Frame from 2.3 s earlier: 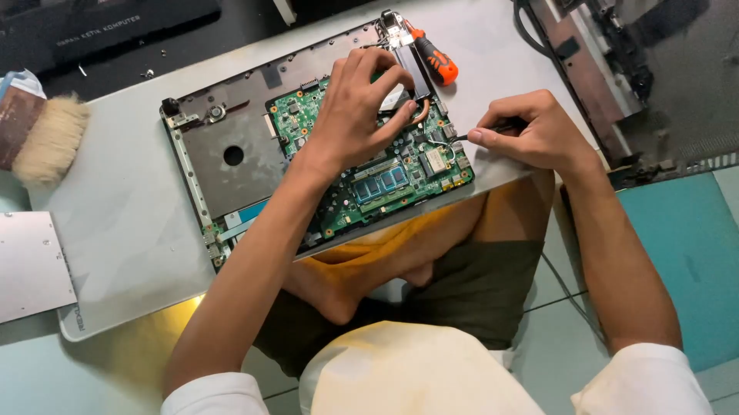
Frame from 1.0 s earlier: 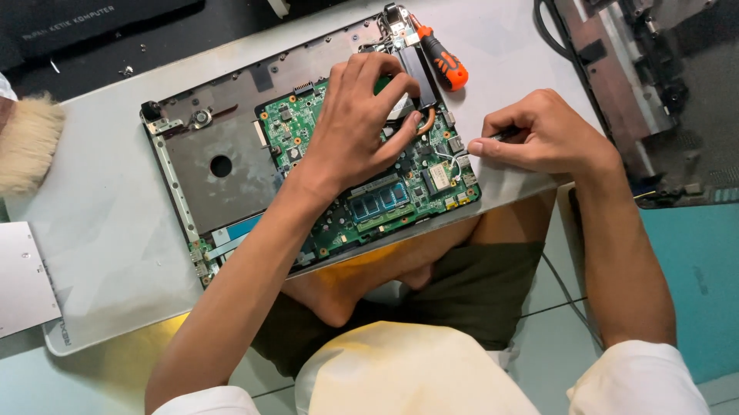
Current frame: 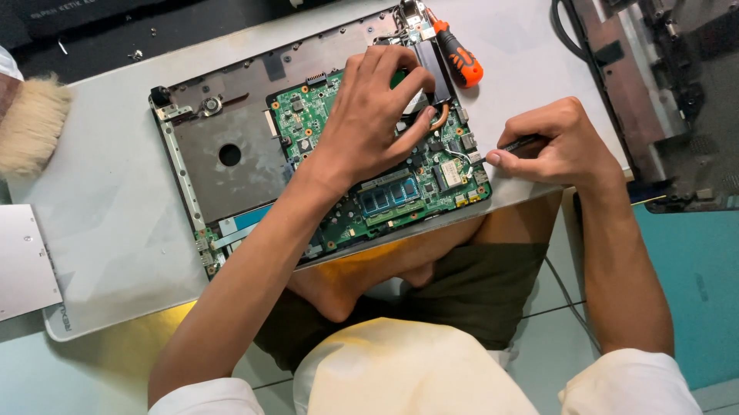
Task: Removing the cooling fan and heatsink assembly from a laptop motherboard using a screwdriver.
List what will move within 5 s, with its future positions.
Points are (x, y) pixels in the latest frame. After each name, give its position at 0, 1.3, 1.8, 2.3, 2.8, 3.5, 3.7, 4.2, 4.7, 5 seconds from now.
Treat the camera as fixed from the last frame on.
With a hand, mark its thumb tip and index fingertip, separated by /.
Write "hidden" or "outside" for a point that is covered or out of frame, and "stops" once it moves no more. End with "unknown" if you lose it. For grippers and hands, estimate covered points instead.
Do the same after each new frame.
cooling fan and copper heatsink assembly: (417, 88) (417, 88) (417, 88) (417, 88) (418, 90) (418, 69) (413, 64) (390, 53) (384, 52) (392, 54)
black curved tweezers: (510, 146) (507, 146) (494, 142) (508, 100) (507, 99) (505, 102) (505, 103) (515, 85) (510, 114) (504, 113)
left hand: (428, 107)/(425, 89) (427, 109)/(423, 92) (427, 106)/(419, 91) (428, 108)/(422, 92) (426, 114)/(416, 116) (413, 79)/(409, 77) (399, 74)/(398, 72) (378, 42)/(381, 45) (358, 34)/(375, 30) (364, 36)/(382, 36)
right hand: (497, 159)/(505, 155) (491, 159)/(518, 162) (501, 142)/(527, 153) (521, 104)/(514, 118) (516, 106)/(507, 114) (516, 108)/(509, 119) (516, 110)/(509, 119) (523, 96)/(518, 102) (497, 117)/(508, 106) (489, 114)/(484, 102)

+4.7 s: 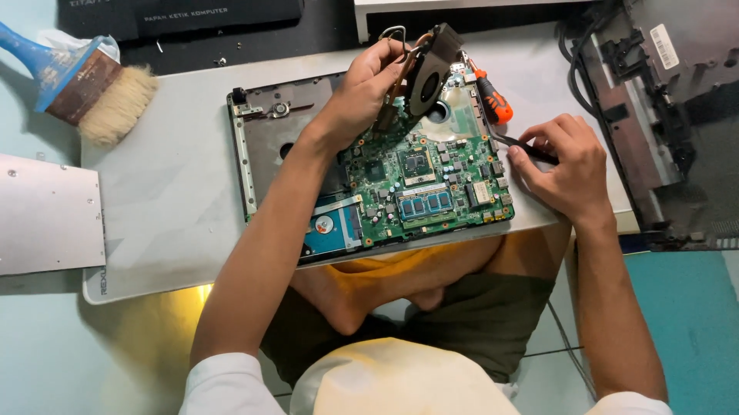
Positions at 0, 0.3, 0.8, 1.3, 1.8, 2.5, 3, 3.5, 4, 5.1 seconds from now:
black curved tweezers: (527, 149) (522, 146) (522, 141) (462, 120) (447, 123) (447, 127) (446, 125) (448, 128) (441, 135) (441, 139)
right hand: (515, 150)/(525, 141) (508, 146)/(505, 134) (523, 146)/(525, 132) (453, 125)/(454, 117) (450, 127)/(445, 119) (449, 129)/(443, 123) (455, 125)/(445, 119) (456, 126)/(445, 119) (449, 131)/(446, 126) (443, 139)/(450, 138)

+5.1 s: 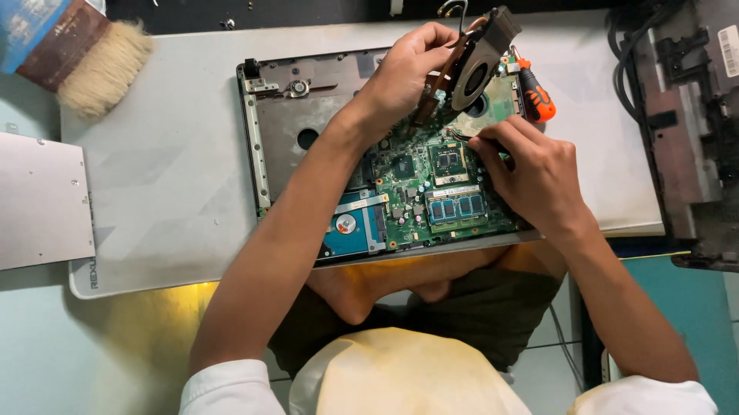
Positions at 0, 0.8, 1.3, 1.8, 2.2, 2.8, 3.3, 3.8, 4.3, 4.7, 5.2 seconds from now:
cooling fan and copper heatsink assembly: (471, 71) (470, 73) (471, 73) (466, 71) (475, 66) (475, 52) (457, 41) (456, 41) (483, 45) (480, 54) (477, 63)
black curved tweezers: (473, 139) (478, 128) (478, 126) (495, 113) outside (542, 33) (549, 34) (527, 47) (537, 51) (542, 49) (542, 48)
left hand: (456, 47)/(470, 51) (455, 47)/(469, 53) (454, 48)/(467, 54) (447, 47)/(461, 50) (458, 41)/(478, 45) (435, 4)/(470, 37) (439, 63)/(445, 4) (439, 58)/outside (444, 49)/(474, 32) (440, 62)/(474, 65) (439, 73)/(463, 82)
right hand: (476, 140)/(485, 140) (486, 123)/(479, 119) (488, 127)/(477, 123) (481, 120)/(487, 107) outside (496, 45)/(515, 8) (519, 23)/(516, 16) (518, 58)/(500, 22) (529, 67)/(507, 25) (523, 42)/(516, 21) (509, 49)/(508, 35)

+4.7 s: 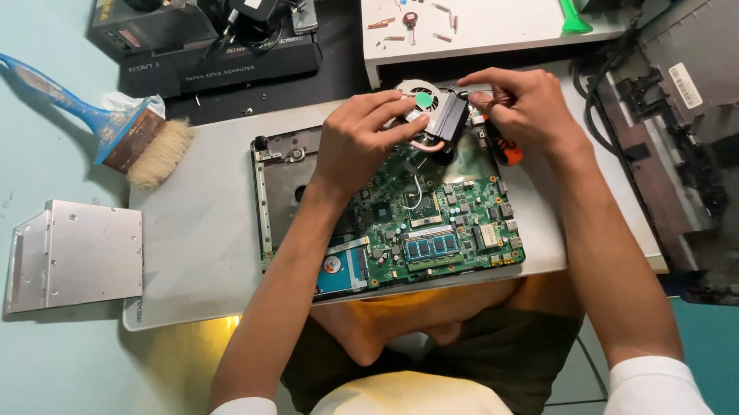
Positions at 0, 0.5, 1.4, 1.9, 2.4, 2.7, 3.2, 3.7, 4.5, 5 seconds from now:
cooling fan and copper heatsink assembly: (428, 111) (431, 117) (414, 125) (421, 144) (424, 153) (421, 134) (421, 138) (415, 140) (413, 146) (413, 148)
black curved tweezers: (490, 100) (488, 100) (477, 94) (466, 97) (451, 114) (461, 96) (464, 101) (453, 111) (442, 124) (432, 123)
left hand: (401, 121)/(425, 119) (405, 128)/(423, 132) (392, 116)/(407, 132) (402, 137)/(413, 151) (399, 133)/(382, 116) (377, 115)/(399, 110) (394, 121)/(404, 117) (388, 115)/(382, 118) (391, 117)/(396, 118) (386, 113)/(393, 119)
right hand: (473, 98)/(463, 85) (462, 105)/(460, 95) (454, 106)/(455, 108) (438, 101)/(433, 92) (423, 119)/(423, 110) (436, 96)/(442, 91) (436, 100)/(441, 93) (453, 118)/(434, 105) (422, 117)/(421, 106) (416, 121)/(419, 121)

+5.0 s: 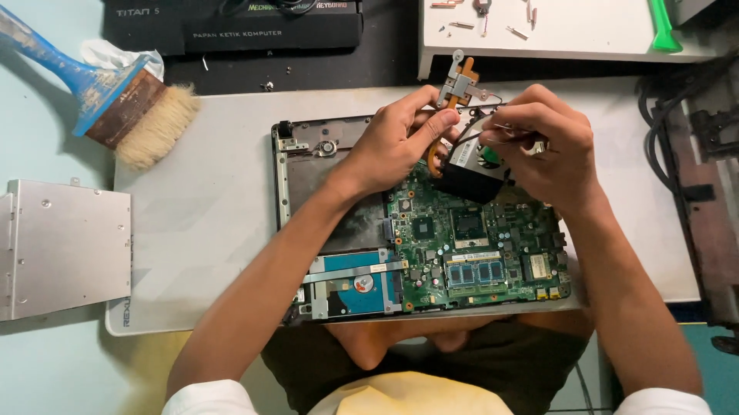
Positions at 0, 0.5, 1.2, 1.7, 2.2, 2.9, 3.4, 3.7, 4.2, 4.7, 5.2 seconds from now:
cooling fan and copper heatsink assembly: (475, 159) (459, 108) (449, 68) (416, 41) (396, 121) (379, 65) (423, 73) (486, 40) (471, 67) (458, 75) (443, 78)
black curved tweezers: (502, 131) (557, 144) (592, 139) (579, 132) (543, 150) (550, 134) (495, 159) (559, 87) (550, 86) (543, 91) (524, 102)
left hand: (451, 112)/(455, 119) (419, 90)/(426, 87) (400, 70)/(408, 65) (354, 44)/(373, 42) (370, 45)/(378, 66) (311, 22)/(339, 16) (370, 44)/(391, 42) (367, 42)/(374, 73) (427, 82)/(441, 93) (424, 83)/(435, 86) (418, 79)/(426, 70)
right hand: (481, 125)/(488, 128) (530, 151)/(559, 147) (569, 92)/(590, 135) (540, 109)/(547, 125) (506, 131)/(499, 131) (514, 114)/(511, 126) (435, 142)/(453, 75) (519, 53)/(518, 66) (510, 64)/(510, 95) (495, 70)/(495, 95) (477, 93)/(472, 93)

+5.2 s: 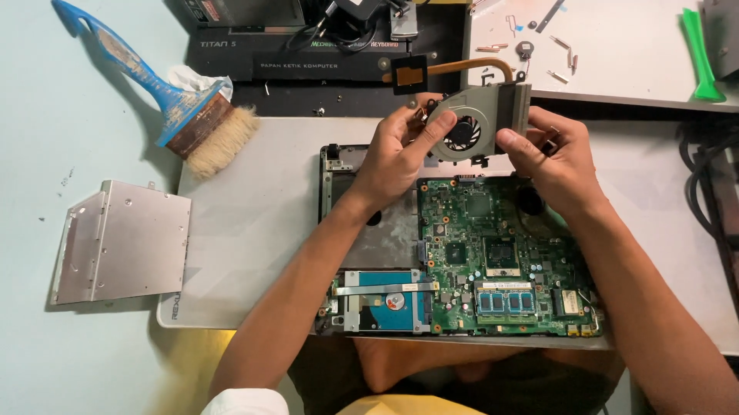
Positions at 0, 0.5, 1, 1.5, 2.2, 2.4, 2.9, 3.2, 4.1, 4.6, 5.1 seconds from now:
cooling fan and copper heatsink assembly: (472, 119) (409, 103) (424, 115) (369, 79) (375, 171) (358, 156) (310, 87) (325, 88) (343, 87) (356, 100) (375, 138)
black curved tweezers: (547, 145) (661, 105) (603, 135) (613, 138) (613, 150) (613, 155) (614, 167) (598, 156) hidden hidden hidden
orange and black screwdriver: (591, 200) (591, 200) (591, 200) (591, 200) (591, 200) (591, 200) (591, 200) (612, 202) (503, 224) (630, 275) (705, 307)
open laptop base with green motherboard: (455, 242) (455, 242) (455, 242) (455, 242) (455, 242) (455, 242) (455, 242) (455, 242) (461, 254) (540, 282) (582, 286)
left hand: (451, 118)/(457, 110) (379, 85)/(395, 86) (404, 108)/(408, 99) (345, 74)/(345, 47) (387, 153)/(388, 152) (358, 118)/(364, 130) (279, 58)/(292, 49) (296, 58)/(307, 67) (313, 59)/(319, 75) (335, 71)/(341, 83) (365, 102)/(373, 116)
right hand: (503, 134)/(498, 134) (639, 85)/(631, 47) (624, 119)/(605, 135) (628, 138)/(623, 150) (583, 132)/(614, 139) (585, 131)/(613, 140) (595, 187)/(580, 159) (590, 173)/(604, 184) (479, 208)/(492, 192) (582, 250)/(618, 264) (647, 264)/(694, 312)

